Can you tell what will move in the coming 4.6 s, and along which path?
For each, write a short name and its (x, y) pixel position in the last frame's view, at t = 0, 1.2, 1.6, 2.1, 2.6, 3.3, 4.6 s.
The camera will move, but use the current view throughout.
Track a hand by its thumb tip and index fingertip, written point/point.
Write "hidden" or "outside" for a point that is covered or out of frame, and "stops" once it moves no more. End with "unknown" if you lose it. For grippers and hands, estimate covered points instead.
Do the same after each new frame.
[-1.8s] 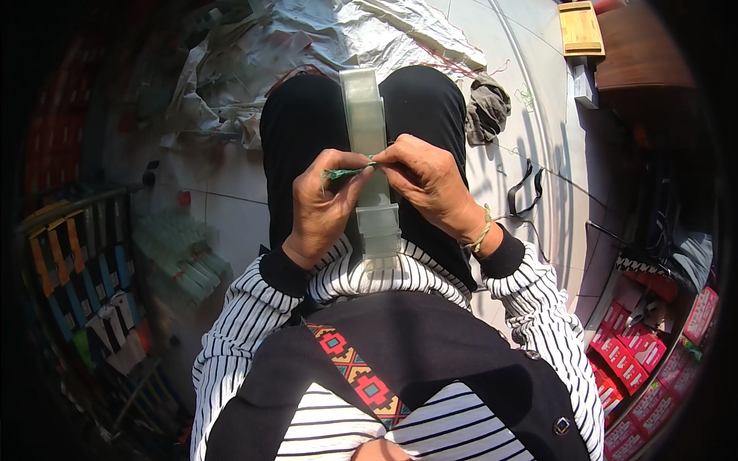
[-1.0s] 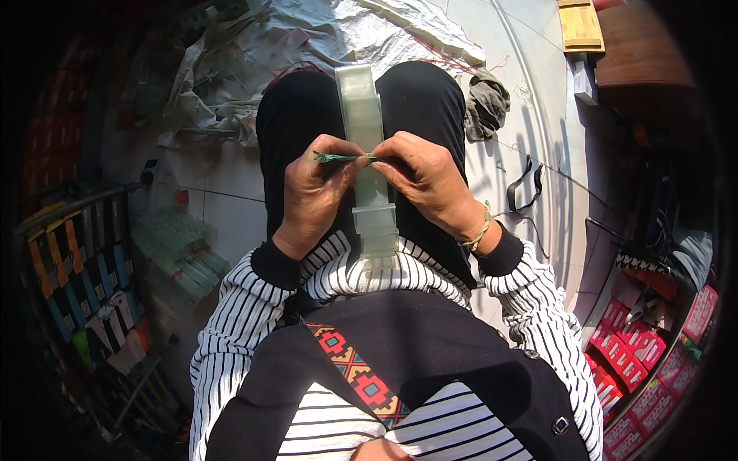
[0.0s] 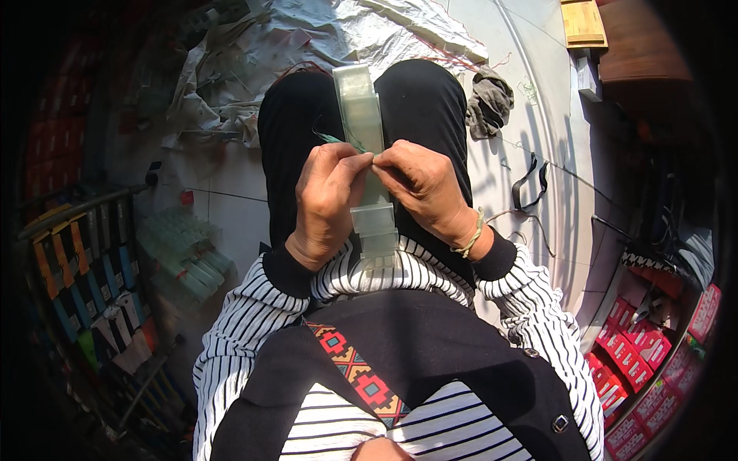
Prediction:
bundle of clear plastic stands with green tie: (368, 165) (364, 165) (362, 166) (363, 164) (363, 165) (358, 166) (365, 146)
green string: (360, 148) (366, 160) (364, 162) (363, 160) (362, 158) (355, 163) (358, 126)
left hand: (355, 167)/(365, 151) (361, 171)/(360, 170) (357, 176)/(358, 171) (358, 171)/(356, 163) (356, 174)/(351, 163) (347, 182)/(343, 169) (372, 143)/(361, 123)
right hand: (379, 171)/(385, 169) (378, 173)/(380, 168) (374, 171)/(378, 166) (373, 168)/(377, 160) (371, 166)/(378, 163) (379, 177)/(383, 175) (395, 147)/(388, 139)

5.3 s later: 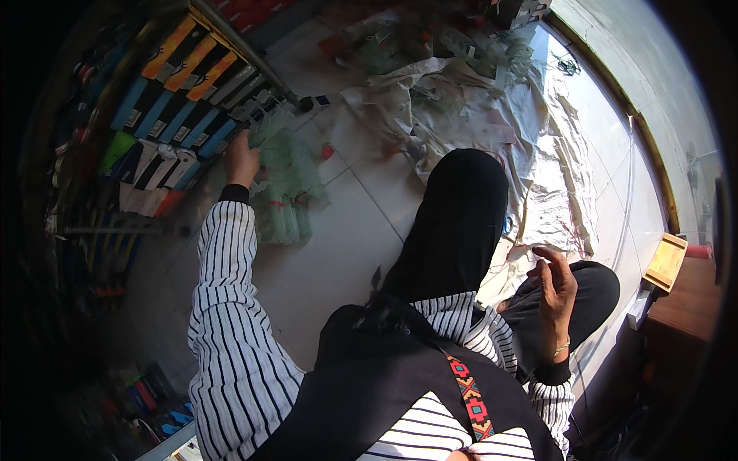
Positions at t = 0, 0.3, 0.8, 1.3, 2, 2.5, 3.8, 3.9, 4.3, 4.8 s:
bundle of clear plastic stands with green tie: (270, 134) (265, 154) (246, 156) (412, 159) (267, 152) (264, 166) hidden hidden hidden hidden
green string: (382, 192) (318, 172) (244, 153) (414, 183) (250, 155) (251, 170) hidden hidden hidden hidden
gray rag: hidden hidden hidden hidden hidden hidden (563, 288) (560, 290) (562, 295) (642, 285)
left hand: (256, 148)/(245, 129) (260, 163)/(248, 150) (233, 140)/(238, 135) (393, 155)/(443, 133) (259, 155)/(245, 143) (258, 169)/(244, 159) (356, 121)/(351, 107) (371, 121)/(366, 109) (433, 120)/(428, 113) (403, 109)/(405, 95)
right hand: (541, 263)/(538, 249) (529, 267)/(527, 255) (519, 266)/(516, 258) (443, 266)/(462, 209) (507, 254)/(510, 231) (577, 269)/(579, 255) (557, 297)/(571, 300) (554, 294)/(572, 294) (578, 305)/(578, 308) (658, 328)/(668, 320)

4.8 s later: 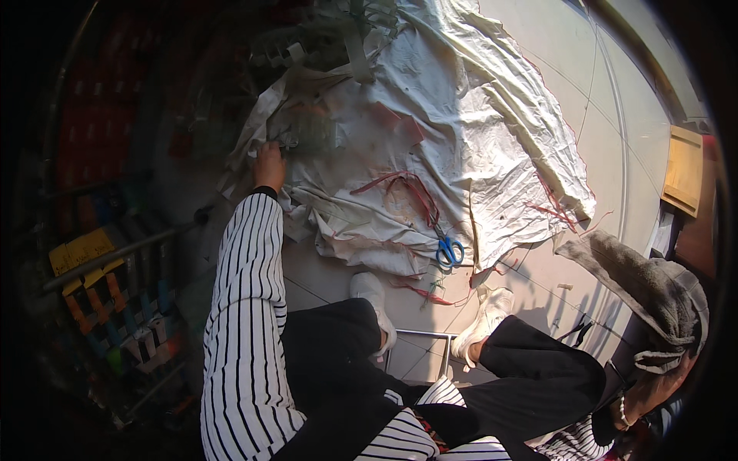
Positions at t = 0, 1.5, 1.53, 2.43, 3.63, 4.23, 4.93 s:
gray rag: (657, 294) (591, 279) stops
stack of translucent plastic stands: (288, 129) (464, 337) (481, 335) (486, 285) (458, 325) (422, 298) (419, 293)
white string: hidden hidden hidden (477, 287) (488, 323) (451, 325) (483, 389)
left hand: (283, 162)/(276, 145) (445, 347)/(442, 314) (462, 345)/(453, 316) (475, 299)/(468, 281) (437, 280)/(490, 289) (412, 276)/(469, 276) (405, 281)/(461, 270)
right hand: (671, 357)/(686, 340) outside/(561, 413) outside/(560, 395) (478, 318)/(500, 274) (499, 354)/(508, 319) (464, 357)/(466, 358) (520, 394)/(516, 384)

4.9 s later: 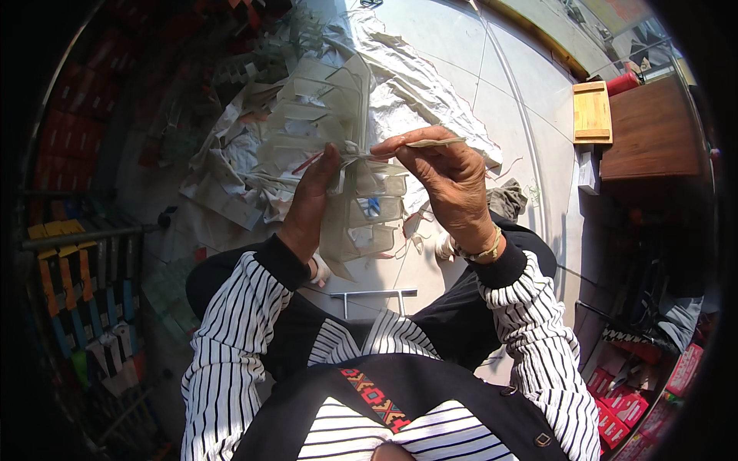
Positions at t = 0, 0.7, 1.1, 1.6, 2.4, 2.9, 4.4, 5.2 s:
stack of translucent plastic stands: (340, 167) (347, 146) (343, 163) (349, 160) (341, 164) (342, 167) (356, 171) (339, 156)
white string: (381, 152) (433, 141) (409, 154) (378, 144) (375, 158) (361, 163) (395, 156) (369, 150)
left hand: (326, 144)/(368, 155) (340, 147)/(363, 150) (340, 146)/(369, 149) (319, 138)/(370, 143) (328, 155)/(350, 152) (335, 154)/(351, 157) (340, 154)/(371, 156) (315, 140)/(344, 138)
right hand: (412, 154)/(400, 141) (524, 108)/(523, 84) (450, 98)/(437, 107) (390, 135)/(388, 140) (404, 136)/(397, 135) (373, 167)/(372, 160) (402, 164)/(397, 144) (375, 158)/(381, 136)

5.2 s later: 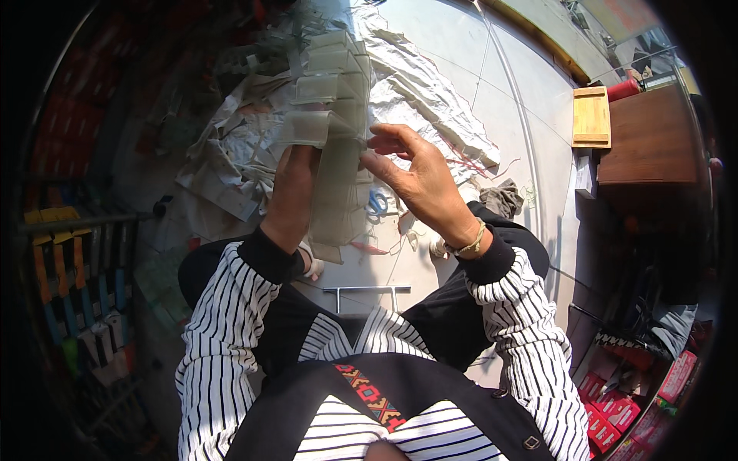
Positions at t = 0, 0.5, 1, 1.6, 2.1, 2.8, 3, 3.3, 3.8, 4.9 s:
stack of translucent plastic stands: (337, 148) (350, 157) (357, 166) (342, 155) (346, 165) (285, 146) (246, 139) (191, 159) (158, 137) (140, 197)
white string: (367, 143) (380, 149) (395, 155) (357, 142) (365, 142) (569, 282) (534, 293) (508, 282) hidden hidden
blue-handled scissors: (376, 204) (376, 204) (376, 204) (376, 204) (376, 204) (376, 204) (376, 204) (376, 204) (376, 204) (374, 244)
left hand: (314, 130)/(343, 130) (327, 135)/(356, 136) (343, 142)/(363, 138) (341, 138)/(345, 126) (345, 144)/(351, 131) (278, 130)/(294, 119) (237, 136)/(249, 117) (178, 146)/(206, 148) (136, 148)/(163, 115) (95, 168)/(134, 136)
right hand: (373, 150)/(380, 129) (380, 154)/(382, 146) (410, 126)/(411, 123) (556, 92)/(571, 88) (377, 147)/(378, 141) (583, 297)/(580, 298) (549, 293)/(547, 295) (537, 284)/(538, 284) (512, 152)/(509, 146) (376, 255)/(385, 251)

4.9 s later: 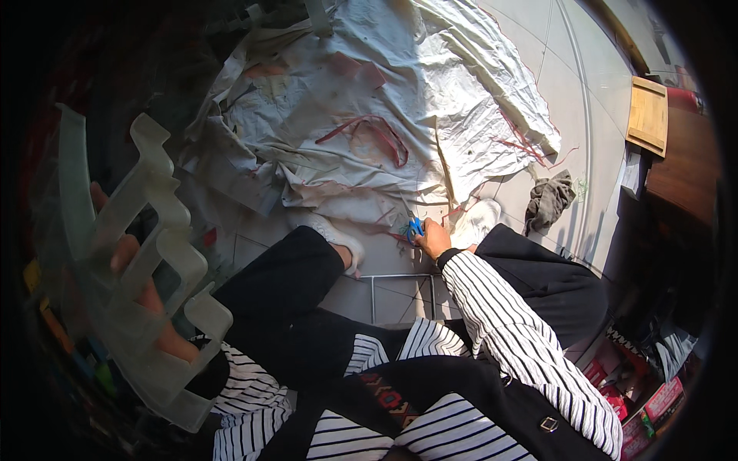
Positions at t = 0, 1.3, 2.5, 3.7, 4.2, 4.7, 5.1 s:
stack of translucent plastic stands: (133, 271) (128, 297) (129, 284) (158, 189) (159, 164) (178, 151) (189, 139)
blue-handled scissors: (414, 226) hidden hidden (391, 270) stops
large white cloth sheet: (381, 104) (381, 104) (368, 103) (619, 13) (648, 41) (649, 132) hidden
clear acrylic stand: (236, 171) (219, 154) (212, 172) hidden hidden hidden hidden
left hand: (65, 264)/(95, 190) (90, 294)/(101, 246) (78, 300)/(101, 235) (116, 194)/(133, 164) (119, 170)/(138, 133) (133, 154)/(156, 111) (154, 144)/(178, 105)
right hand: (415, 236)/(424, 231) (231, 223)/(225, 211) (268, 185)/(272, 175) unknown

